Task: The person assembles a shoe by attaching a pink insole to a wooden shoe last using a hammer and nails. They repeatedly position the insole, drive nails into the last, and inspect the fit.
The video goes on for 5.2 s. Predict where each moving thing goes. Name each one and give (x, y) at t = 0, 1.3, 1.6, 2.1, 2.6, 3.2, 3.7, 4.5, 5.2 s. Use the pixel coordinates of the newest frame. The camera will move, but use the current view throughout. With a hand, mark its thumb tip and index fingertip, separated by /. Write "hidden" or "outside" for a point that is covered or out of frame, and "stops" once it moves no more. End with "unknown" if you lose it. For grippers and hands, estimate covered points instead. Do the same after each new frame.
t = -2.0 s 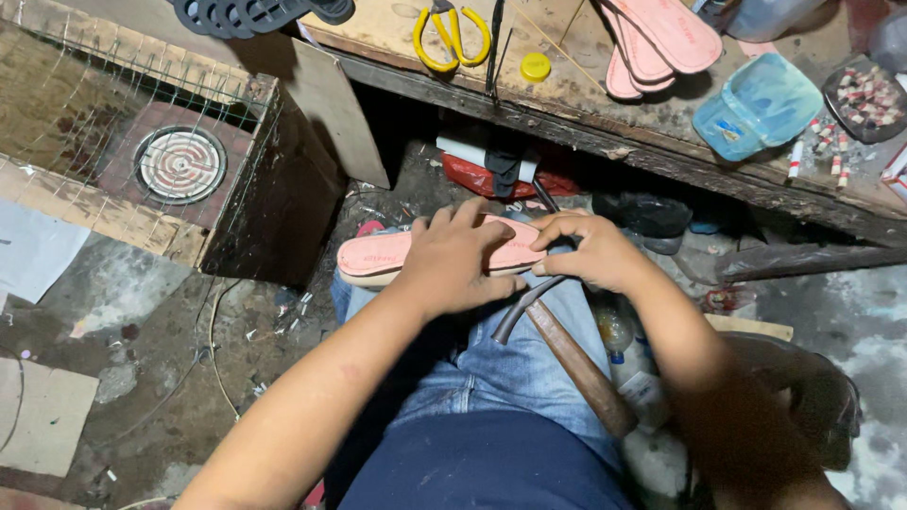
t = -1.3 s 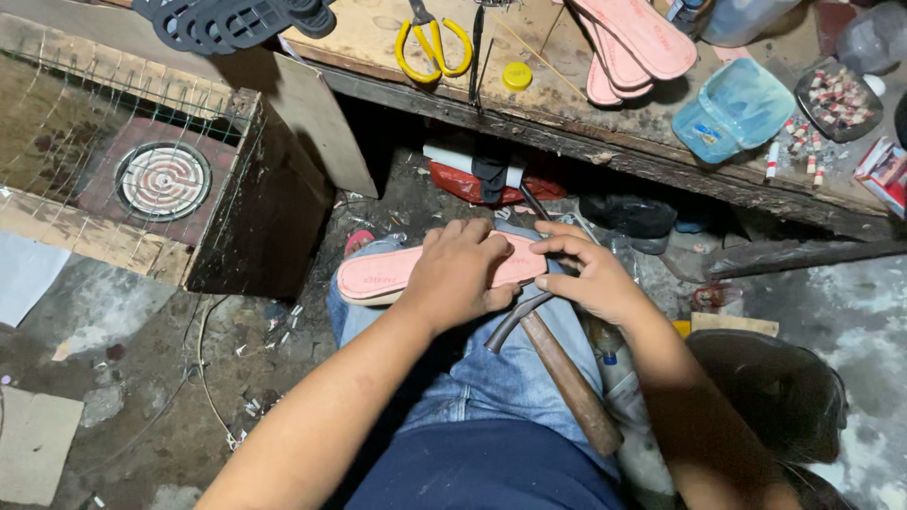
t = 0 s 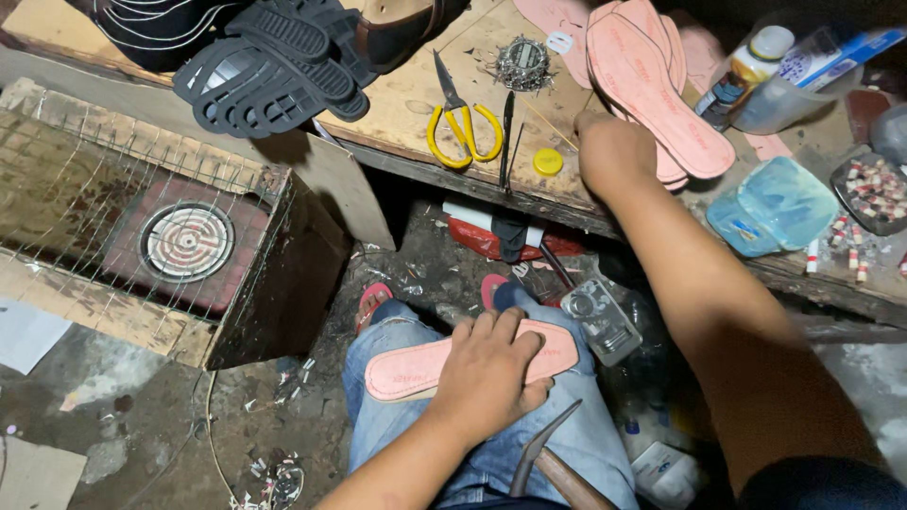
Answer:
small nail: hidden hidden hidden hidden hidden hidden hidden (482, 61) (558, 237)
right hand: (592, 136)/(586, 132) (557, 102)/(562, 103) (553, 113)/(560, 104) (584, 276)/(576, 264) (591, 286)/(581, 274) (530, 210)/(526, 209) (534, 53)/(529, 32) (487, 50)/(488, 48) (567, 243)/(567, 233)

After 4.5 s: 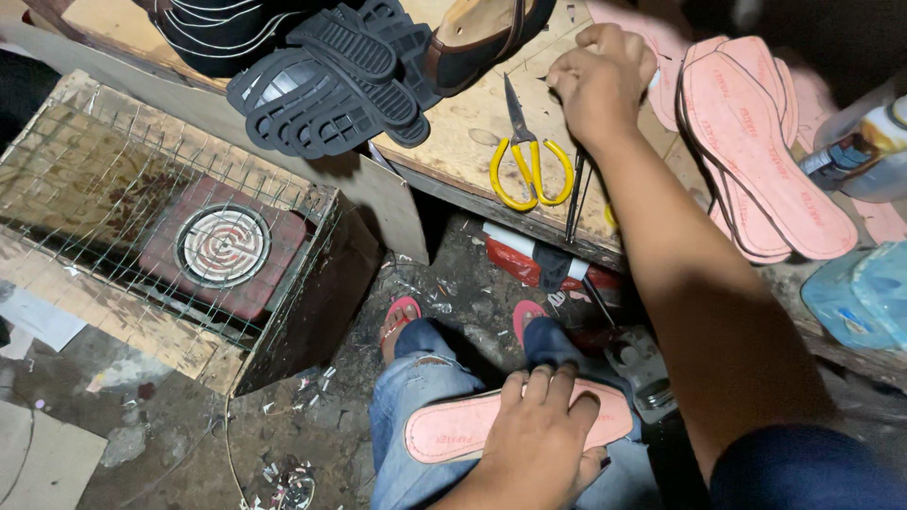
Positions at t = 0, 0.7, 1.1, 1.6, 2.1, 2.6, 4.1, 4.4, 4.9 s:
wooden-handled cobbler's hammer: outside outside outside outside outside outside (622, 434) (641, 433) (639, 439)
small nail: (554, 88) (623, 294) (603, 403) (601, 408) (593, 419) (593, 421) hidden hidden hidden
right hand: (561, 77)/(563, 74) (633, 302)/(633, 290) (612, 409)/(610, 402) (609, 413)/(610, 407) (598, 423)/(602, 417) (598, 427)/(606, 419) outside/(667, 487) outside/(662, 485) outside/(656, 488)

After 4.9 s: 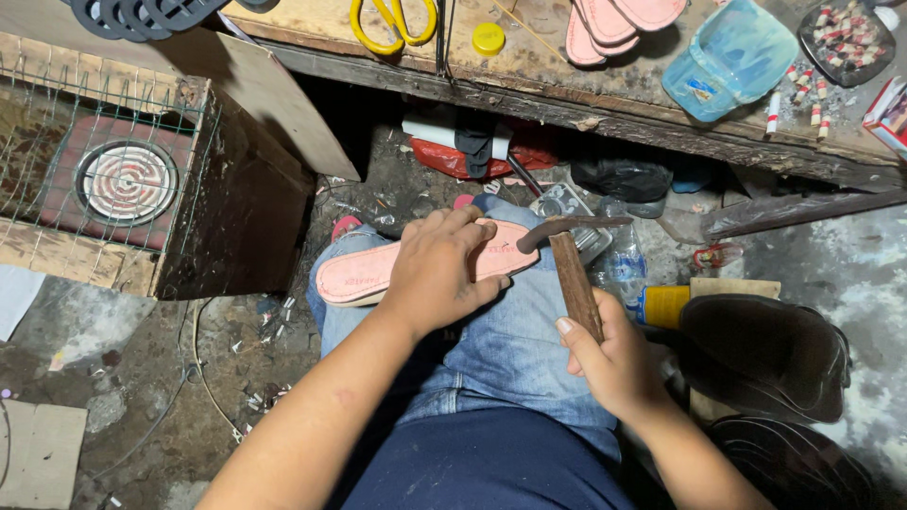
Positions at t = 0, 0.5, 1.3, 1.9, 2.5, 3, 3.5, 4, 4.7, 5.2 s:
wooden shoe last: (425, 275) (426, 276) (427, 270) (402, 270) (358, 315) (362, 314) (365, 318) (368, 321) (369, 303) (374, 299)
wooden-handled cobbler's hammer: (574, 283) (555, 279) (603, 246) (548, 150) (545, 188) (559, 185) (556, 181) (555, 183) (553, 181) (477, 108)
left hand: (500, 286)/(490, 231) (498, 282)/(492, 233) (501, 305)/(489, 221) (415, 283)/(414, 219) (323, 270)/(340, 229) (299, 248)/(351, 232) (316, 245)/(356, 235) (321, 245)/(361, 237) (326, 249)/(363, 234) (333, 248)/(373, 236)
right hand: (564, 324)/(570, 295) (563, 321)/(577, 286) (592, 296)/(590, 268) (548, 198)/(573, 149) (521, 223)/(531, 209) (531, 214)/(539, 203) (530, 214)/(537, 202) (529, 214)/(537, 202) (530, 215)/(538, 200) (481, 154)/(502, 119)

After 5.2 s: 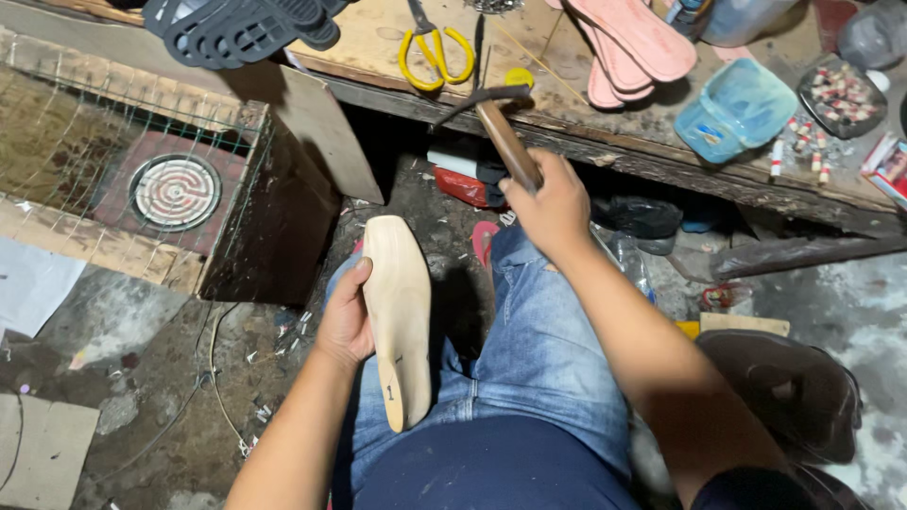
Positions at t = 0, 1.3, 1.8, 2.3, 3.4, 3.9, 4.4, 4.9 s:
wooden-handled cobbler's hammer: (507, 144) (502, 91) stops
stack of pink insoles: (626, 44) (621, 21) outside (594, 11) (580, 5) stops
white-capped bottle with orange and blue label: (687, 16) (687, 16) (687, 16) (687, 16) outside outside (839, 20) outside
clear plastic jug holding a blue box: (745, 18) (745, 18) (745, 18) (745, 18) (745, 18) (745, 18) (745, 18) outside
right hand: (507, 185)/(528, 156) (644, 69)/(635, 93) outside/(675, 10) (617, 30)/(605, 65) outside (858, 37)/(872, 30) (785, 52)/(844, 40) (756, 33)/(782, 8)

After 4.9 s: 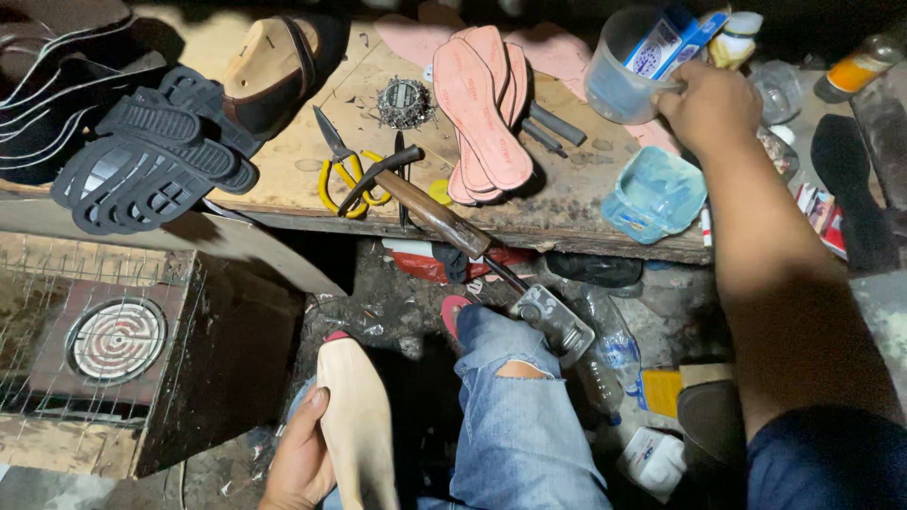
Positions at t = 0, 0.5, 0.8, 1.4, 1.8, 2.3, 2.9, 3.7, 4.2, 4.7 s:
wooden shoe last: (357, 429) (355, 418) (353, 414) (354, 414) (356, 417) (358, 418) (366, 426) (395, 427) (415, 431) (417, 456)
white-capped bottle with orange and blue label: (733, 44) (722, 67) (716, 80) (752, 56) (716, 60) (695, 71) stops
clear plastic jug holding a blue box: (639, 67) (650, 34) stops
grey-handled lasting pincers: (550, 130) (550, 130) (550, 130) (550, 130) (550, 130) (550, 130) (542, 104) (564, 172) (545, 200) (545, 200)
left hand: (322, 394)/(349, 374) (316, 400)/(340, 372) (317, 400)/(342, 375) (316, 398)/(343, 375) (320, 397)/(345, 371) (323, 396)/(347, 371) (329, 387)/(355, 365) (416, 376)/(426, 360) (426, 400)/(426, 377) (420, 468)/(408, 428)
right hand: (657, 102)/(674, 78) (670, 42)/(684, 34) (734, 41)/(745, 36) (703, 78)/(740, 61) (661, 103)/(709, 67) (701, 65)/(716, 60) (564, 119)/(572, 108) (525, 210)/(538, 174) (525, 299)/(531, 293) (504, 453)/(507, 442)

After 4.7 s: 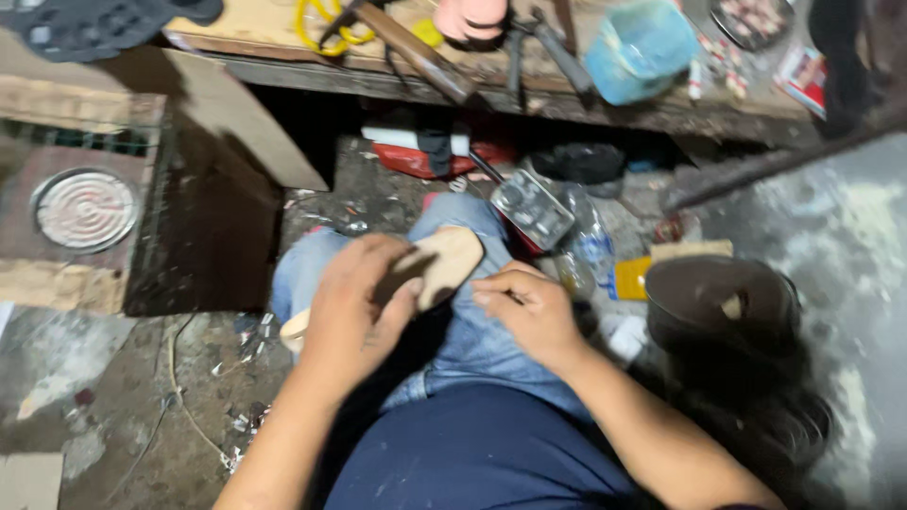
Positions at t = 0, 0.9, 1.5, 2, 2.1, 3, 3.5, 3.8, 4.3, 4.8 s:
wooden shoe last: (404, 279) (398, 258) (383, 293) (391, 293) (377, 288) (373, 285) (387, 287) (360, 254) (366, 243) (357, 267)
pink insole: hidden (433, 255) (375, 309) (364, 301) (353, 296) (355, 295) (378, 300) (359, 270) (366, 251) hidden
short pink sole piece: outside outside outside outside outside outside outside outside (404, 80) (350, 262)
left hand: (407, 290)/(396, 253) (358, 307)/(385, 264) (244, 279)/(315, 250) (301, 282)/(342, 262) (305, 284)/(344, 264) (316, 287)/(349, 270) (309, 273)/(338, 255) (275, 260)/(294, 232) (260, 241)/(291, 208) (318, 262)/(302, 214)
right hand: (486, 299)/(490, 290) (463, 356)/(479, 270) (444, 312)/(425, 248) outside outside outside outside outside (451, 167)/(441, 77) (414, 309)/(399, 223)

